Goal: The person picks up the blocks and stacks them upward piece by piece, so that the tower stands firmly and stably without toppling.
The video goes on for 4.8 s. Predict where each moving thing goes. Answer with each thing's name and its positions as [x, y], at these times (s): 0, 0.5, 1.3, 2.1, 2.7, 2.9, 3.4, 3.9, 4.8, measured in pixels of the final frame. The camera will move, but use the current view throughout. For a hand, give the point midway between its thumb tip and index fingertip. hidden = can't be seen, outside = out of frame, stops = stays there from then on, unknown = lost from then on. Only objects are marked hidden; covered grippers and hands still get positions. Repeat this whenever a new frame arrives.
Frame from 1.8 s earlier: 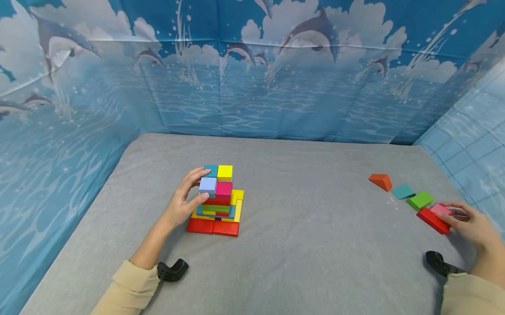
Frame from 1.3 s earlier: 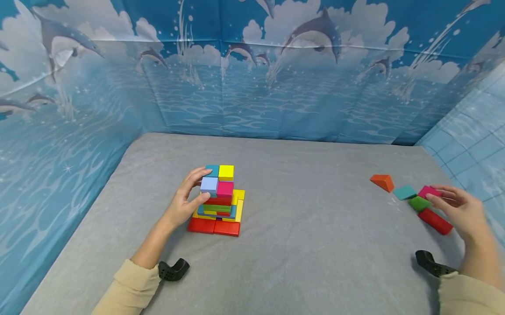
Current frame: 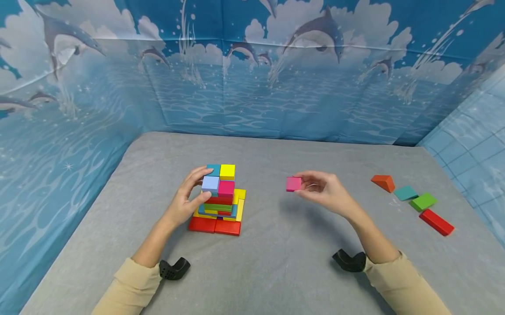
magenta cube block: [294, 185] [234, 187] [226, 184] stops
red rectangular block: [436, 222] [436, 222] [436, 222] [436, 222] [436, 222] [436, 222] [437, 222] [417, 209] [239, 168]
right hand: [304, 186] [243, 188] [236, 179] [236, 181] [377, 181] [425, 198] [450, 226] [427, 211] [254, 169]

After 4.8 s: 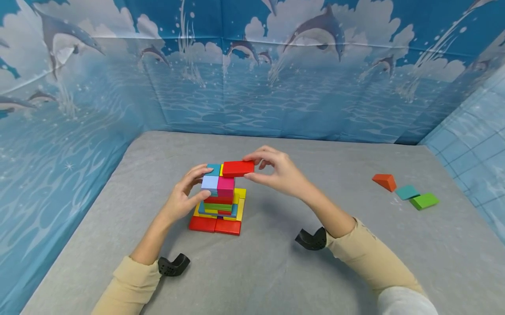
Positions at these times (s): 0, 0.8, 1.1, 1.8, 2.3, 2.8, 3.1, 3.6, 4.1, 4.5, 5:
red rectangular block: [238, 168] [220, 167] stops
green rectangular block: [425, 201] [425, 201] [425, 201] [425, 201] [424, 202] [410, 200] [361, 179] [260, 178] [221, 181] stops
right hand: [254, 169] [235, 169] [284, 156] [433, 185] [435, 198] [421, 201] [374, 180] [276, 180] [236, 184] [233, 182] [235, 173]

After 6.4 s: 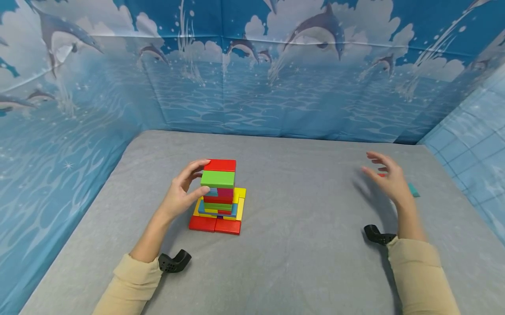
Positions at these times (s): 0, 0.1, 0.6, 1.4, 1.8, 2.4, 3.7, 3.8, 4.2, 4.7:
orange triangular block: [385, 180] [385, 180] [383, 179] [278, 152] [226, 162] [219, 162] stops
teal triangular block: [414, 191] [414, 191] [414, 191] [414, 191] [414, 191] [414, 191] [414, 191] [414, 191] [412, 193] [366, 166]
right hand: [371, 159] [381, 165] [392, 178] [289, 151] [234, 161] [225, 160] [419, 177] [418, 181] [417, 185] [369, 162]

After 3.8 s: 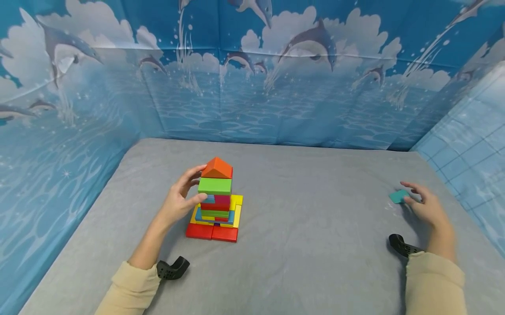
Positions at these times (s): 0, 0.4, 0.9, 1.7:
teal triangular block: [399, 196] [399, 196] [352, 170] [223, 181]
right hand: [411, 186] [410, 191] [363, 168] [235, 181]

